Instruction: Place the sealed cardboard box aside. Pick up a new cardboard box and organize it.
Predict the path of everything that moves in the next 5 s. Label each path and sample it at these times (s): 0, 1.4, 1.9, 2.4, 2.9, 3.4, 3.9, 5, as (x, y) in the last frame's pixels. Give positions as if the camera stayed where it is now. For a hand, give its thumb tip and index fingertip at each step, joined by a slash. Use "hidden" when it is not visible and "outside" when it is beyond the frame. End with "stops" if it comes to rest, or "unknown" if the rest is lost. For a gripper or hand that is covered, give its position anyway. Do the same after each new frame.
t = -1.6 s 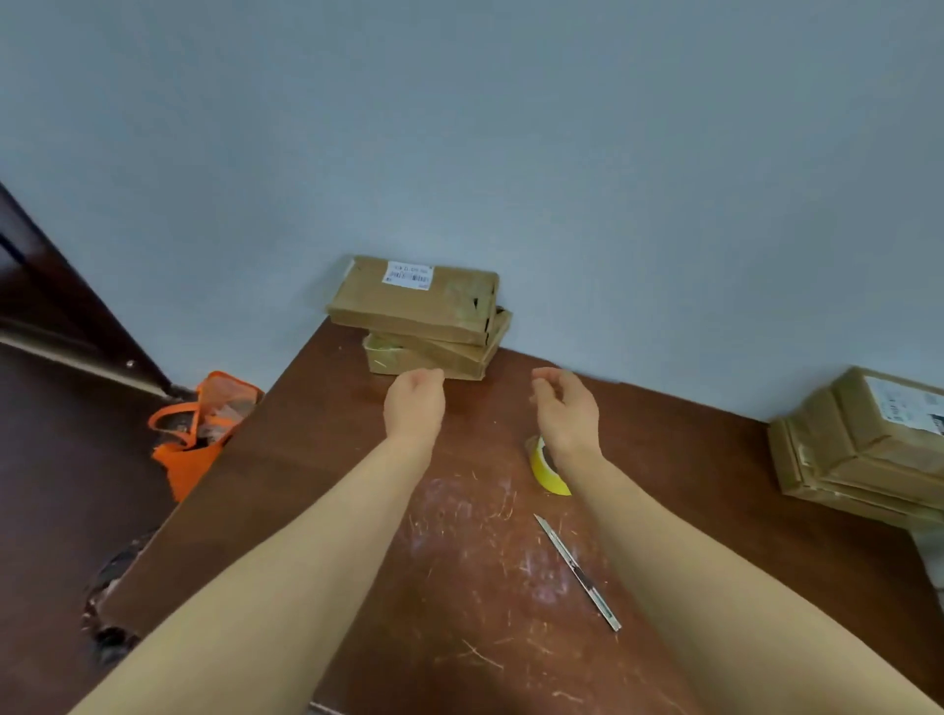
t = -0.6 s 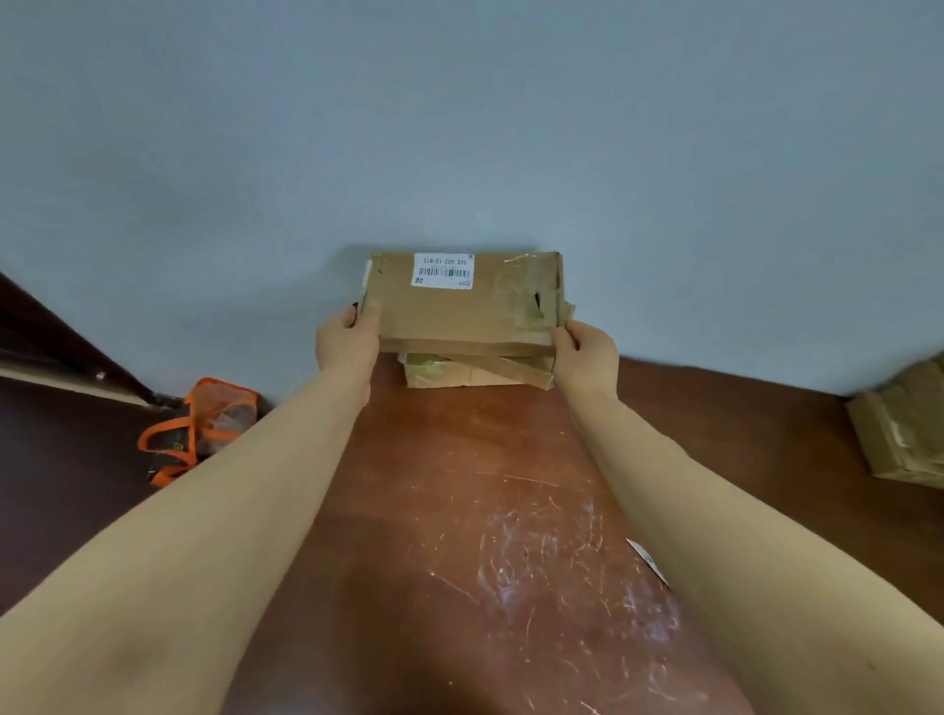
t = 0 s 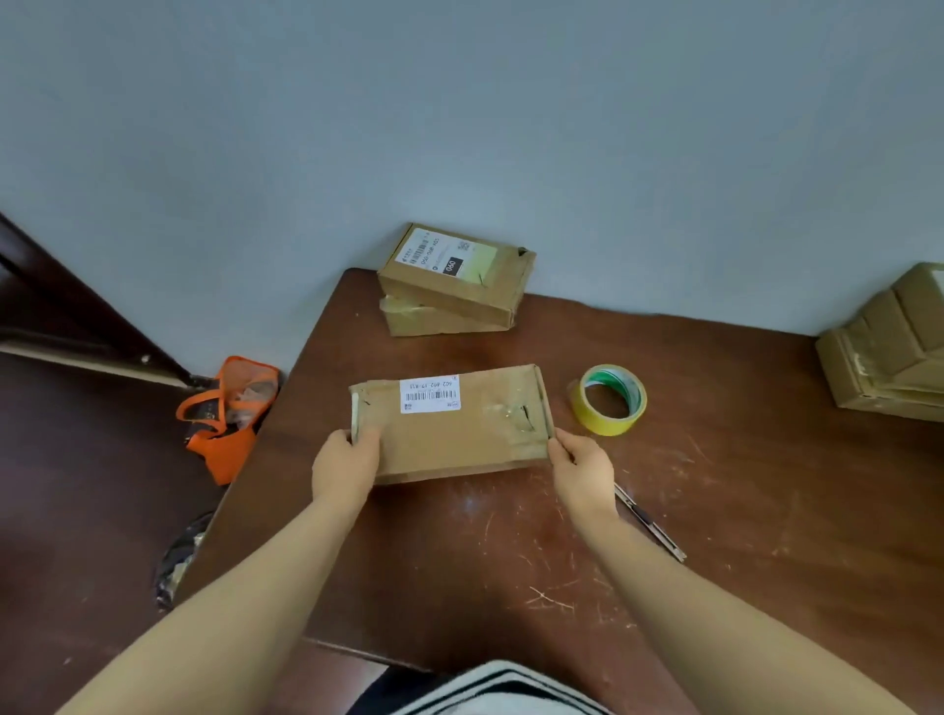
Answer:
flat cardboard box with small barcode label: (450, 423) (459, 464) (460, 460) (460, 458) (458, 459) (458, 455) (463, 464) (530, 502)
yellow tape roll: (608, 400) (608, 400) (608, 400) (608, 400) (608, 400) (608, 400) (608, 400) (648, 456)
left hand: (365, 425)/(364, 448) (527, 449)/(528, 444) (530, 456)/(529, 439) (524, 447)/(516, 431) (513, 433)/(513, 411) (522, 441)/(514, 410) (515, 442)/(512, 406) (624, 396)/(621, 404)
right hand: (554, 440)/(548, 430) (535, 471)/(538, 466) (525, 466)/(540, 465) (525, 467)/(542, 465) (525, 469)/(543, 468) (526, 469)/(544, 468) (566, 422)/(569, 423) (652, 437)/(642, 466)

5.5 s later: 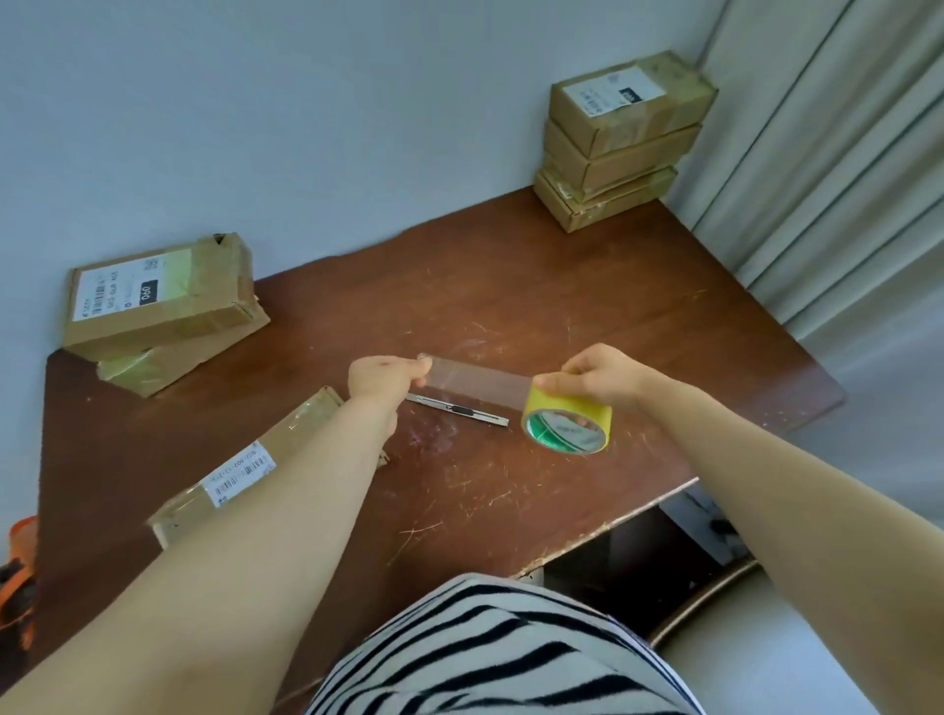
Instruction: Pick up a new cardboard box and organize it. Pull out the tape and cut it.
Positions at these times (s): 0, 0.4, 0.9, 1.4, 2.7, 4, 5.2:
yellow tape roll: (566, 419) (620, 444) (569, 431) stops
silver utility knife: (457, 408) (457, 408) (457, 408) (457, 408) (515, 475) (444, 390) (437, 401)
piece of clear tape: hidden hidden hidden hidden (474, 459) (398, 440) (331, 439)
left hand: (437, 360)/(431, 372) (466, 416)/(465, 431) (451, 455)/(455, 460) (445, 459)/(451, 466) (453, 450)/(456, 466) (369, 424)/(364, 446) (319, 411)/(314, 419)
right hand: (527, 379)/(551, 403) (564, 421)/(596, 412) (523, 499)/(495, 434) (517, 502)/(515, 442) (518, 486)/(525, 504) (421, 403)/(425, 425) (344, 443)/(392, 398)

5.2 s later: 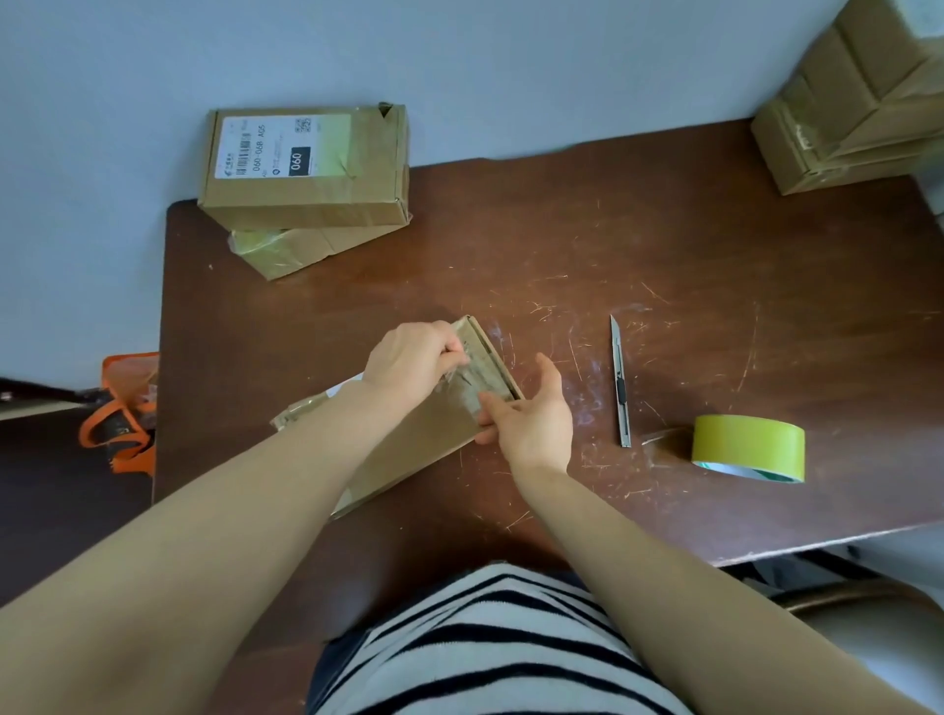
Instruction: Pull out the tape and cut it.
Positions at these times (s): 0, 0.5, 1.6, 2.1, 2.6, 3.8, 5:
flat cardboard box with small barcode label: (410, 427) (414, 421) (388, 418) stops
left hand: (467, 350)/(457, 356) (465, 344)/(447, 339) (474, 430)/(494, 396) (494, 414)/(453, 343) (479, 425)/(457, 364) (498, 409)/(458, 338) (493, 426)/(442, 342)
right hand: (489, 393)/(545, 353) (511, 390)/(538, 373) (506, 372)/(493, 376) (506, 371)/(493, 376) (503, 369)/(493, 365) (490, 353)/(476, 360) (510, 358)/(499, 352)

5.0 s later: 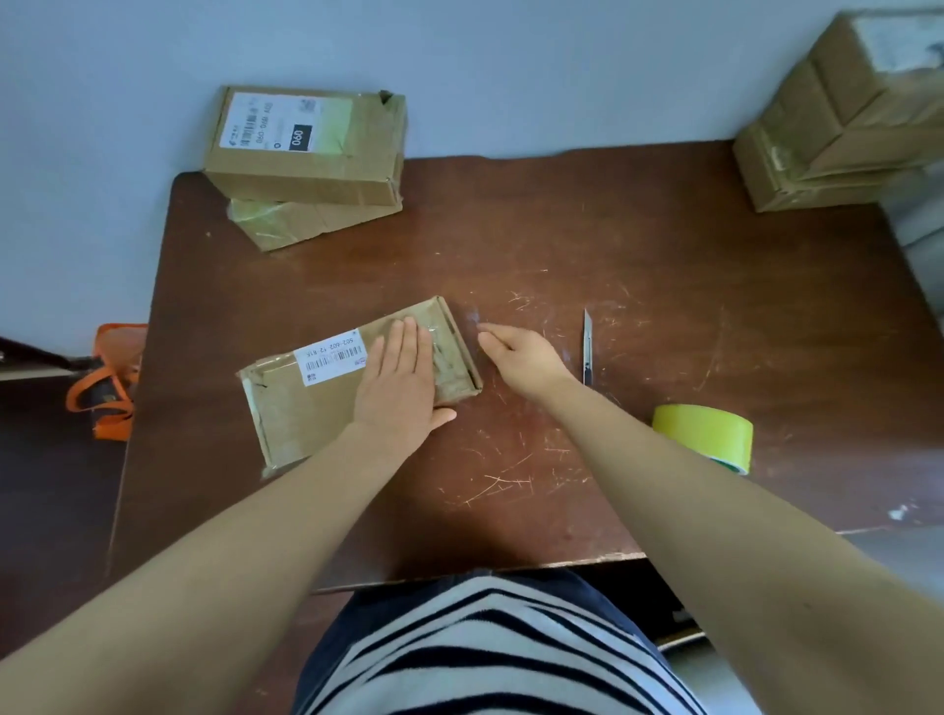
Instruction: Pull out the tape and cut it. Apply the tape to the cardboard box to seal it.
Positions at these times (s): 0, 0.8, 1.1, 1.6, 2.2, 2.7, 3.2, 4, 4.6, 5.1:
yellow tape roll: (704, 436) (728, 459) (719, 464) (713, 391) (517, 431) (449, 384) (459, 421) (453, 427) (459, 421) (458, 429)
left hand: (462, 402)/(420, 316) (555, 356)/(555, 310) (549, 364)/(544, 321) (568, 370)/(590, 382) (458, 307)/(461, 315) (416, 283)/(415, 292) (419, 281)/(418, 292) (407, 292)/(394, 266) (419, 296)/(412, 290) (426, 330)/(427, 291)
right hand: (483, 336)/(475, 332) (666, 450)/(683, 428) (669, 459)/(677, 442) (632, 345)/(641, 336) (479, 380)/(487, 376) (454, 371)/(453, 305) (458, 393)/(445, 385) (449, 390)/(430, 393) (450, 380)/(442, 373) (456, 406)/(440, 394)

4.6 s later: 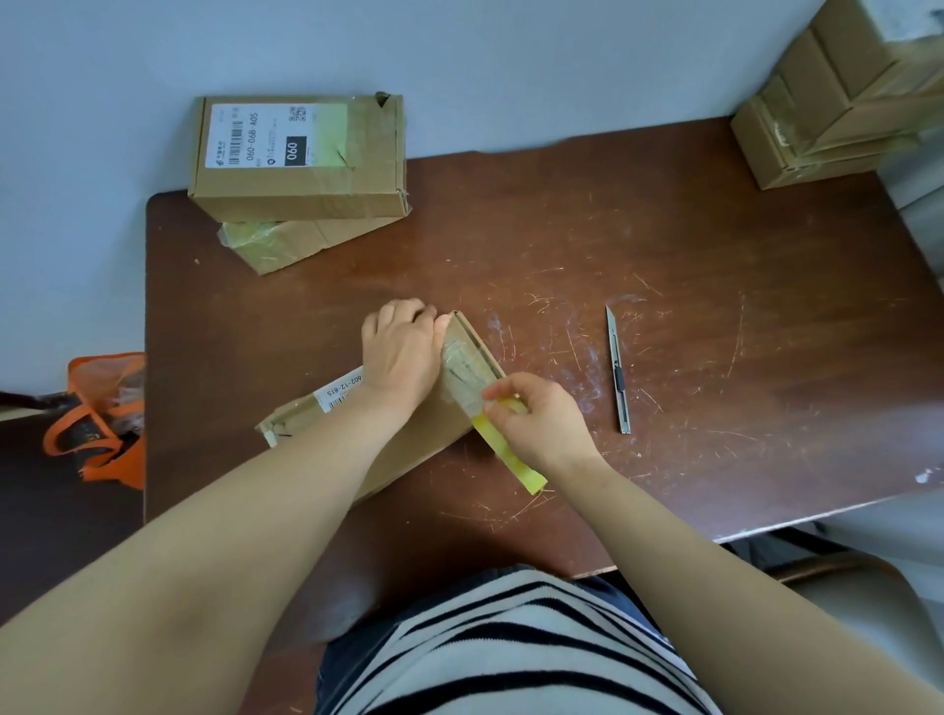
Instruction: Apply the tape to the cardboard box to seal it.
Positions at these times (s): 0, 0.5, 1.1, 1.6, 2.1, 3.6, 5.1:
flat cardboard box with small barcode label: (392, 413) (386, 419) (388, 424) (386, 425) (393, 436) (406, 431) (379, 432)
yellow tape roll: (510, 447) (514, 455) (551, 490) (550, 487) (550, 489) (521, 410) (563, 480)
left hand: (439, 312)/(426, 304) (451, 347)/(446, 305) (498, 384)/(477, 314) (507, 403)/(436, 326) (499, 401)/(478, 348) (467, 367)/(452, 296) (475, 426)/(396, 343)
right hand: (489, 401)/(480, 394) (503, 429)/(485, 419) (515, 438)/(511, 445) (513, 436)/(508, 441) (510, 438)/(521, 445) (481, 341)/(469, 350) (523, 428)/(507, 421)

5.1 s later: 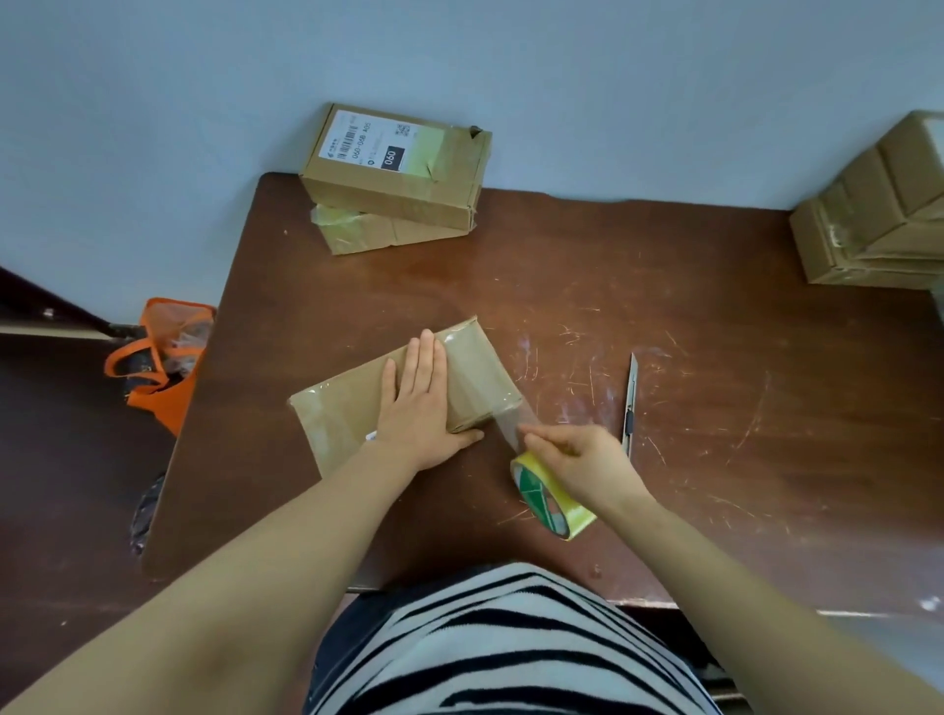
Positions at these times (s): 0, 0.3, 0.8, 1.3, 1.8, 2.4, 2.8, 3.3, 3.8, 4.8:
flat cardboard box with small barcode label: (398, 405) (400, 393) (400, 394) (409, 389) (415, 392) (417, 426) (419, 391) (414, 393) (418, 384) (415, 385)
yellow tape roll: (552, 494) (542, 486) (540, 484) (543, 474) (533, 384) (526, 378) (502, 344) (487, 340) (540, 498) (532, 501)
left hand: (483, 429)/(433, 336) (475, 378)/(444, 309) (522, 349)/(469, 297) (490, 404)/(489, 330) (481, 373)/(480, 305) (476, 354)/(467, 318) (518, 444)/(470, 351) (493, 423)/(447, 326) (496, 422)/(447, 322) (532, 354)/(495, 301)
right hand: (526, 435)/(514, 427) (499, 425)/(500, 446) (515, 423)/(503, 443) (530, 421)/(525, 443) (524, 352)/(506, 322) (522, 339)/(518, 307) (489, 286)/(493, 283) (490, 337)/(499, 288) (522, 437)/(512, 451) (516, 449)/(513, 423)

